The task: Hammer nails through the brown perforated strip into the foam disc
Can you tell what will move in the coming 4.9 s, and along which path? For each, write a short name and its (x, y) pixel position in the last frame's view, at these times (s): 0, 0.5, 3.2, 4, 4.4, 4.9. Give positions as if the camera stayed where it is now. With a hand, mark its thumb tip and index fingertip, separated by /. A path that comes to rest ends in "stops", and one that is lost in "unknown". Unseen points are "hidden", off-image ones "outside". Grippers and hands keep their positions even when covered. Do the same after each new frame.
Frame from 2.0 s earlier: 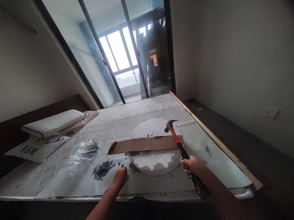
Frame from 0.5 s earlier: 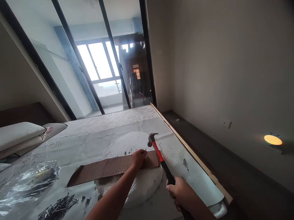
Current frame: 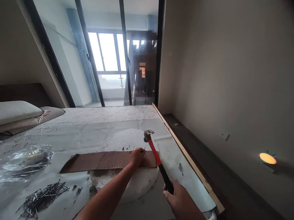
red and black claw hammer: (160, 166) (156, 171) (155, 179) (164, 168) (165, 166) (163, 166)
thin metal nail: hidden hidden outside (110, 177) (145, 149) (146, 150)
left hand: (145, 152)/(145, 153) (144, 153)/(145, 155) outside (112, 178)/(114, 179) (147, 150)/(146, 153) (147, 150)/(147, 152)
right hand: (165, 191)/(163, 192) (163, 198)/(162, 198) (152, 197)/(156, 197) (162, 187)/(165, 186) (165, 188)/(167, 187) (165, 190)/(166, 189)

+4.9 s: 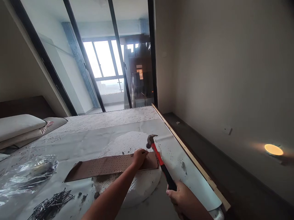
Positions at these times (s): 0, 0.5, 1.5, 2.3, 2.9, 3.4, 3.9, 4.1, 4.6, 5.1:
red and black claw hammer: (163, 167) (164, 168) (160, 170) (162, 169) (160, 172) (160, 173) (163, 177) (164, 176) stops
left hand: (148, 152)/(148, 154) (148, 152)/(149, 154) (148, 154)/(149, 156) (148, 154)/(149, 158) (145, 156)/(147, 153) (127, 158)/(130, 159) outside outside outside outside
right hand: (166, 190)/(167, 190) (167, 192)/(169, 193) (168, 192)/(167, 194) (167, 195)/(167, 197) (168, 197)/(167, 199) (165, 197)/(165, 198) (164, 198)/(166, 197) (163, 197)/(165, 196) (166, 194)/(168, 192) (167, 196)/(168, 194)

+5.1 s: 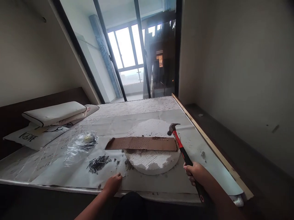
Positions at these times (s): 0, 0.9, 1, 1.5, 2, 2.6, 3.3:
red and black claw hammer: (184, 153) (183, 146) stops
thin metal nail: (120, 175) (166, 132) (168, 133) (168, 136) stops
left hand: (118, 180)/(121, 183) (167, 133)/(167, 136) (169, 134)/(169, 136) (168, 135)/(169, 137) (168, 135)/(169, 137) (169, 136)/(169, 139) (167, 137)/(168, 140)

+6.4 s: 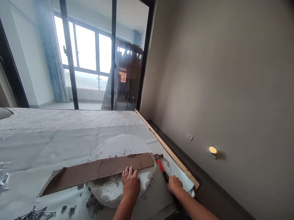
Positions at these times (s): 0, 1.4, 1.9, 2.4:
left hand: (136, 179)/(137, 171) (133, 172)/(133, 163) (135, 165)/(135, 160) (132, 167)/(129, 164)
right hand: (169, 182)/(168, 180) (134, 161)/(133, 162) (133, 159)/(134, 160) (139, 160)/(138, 160)

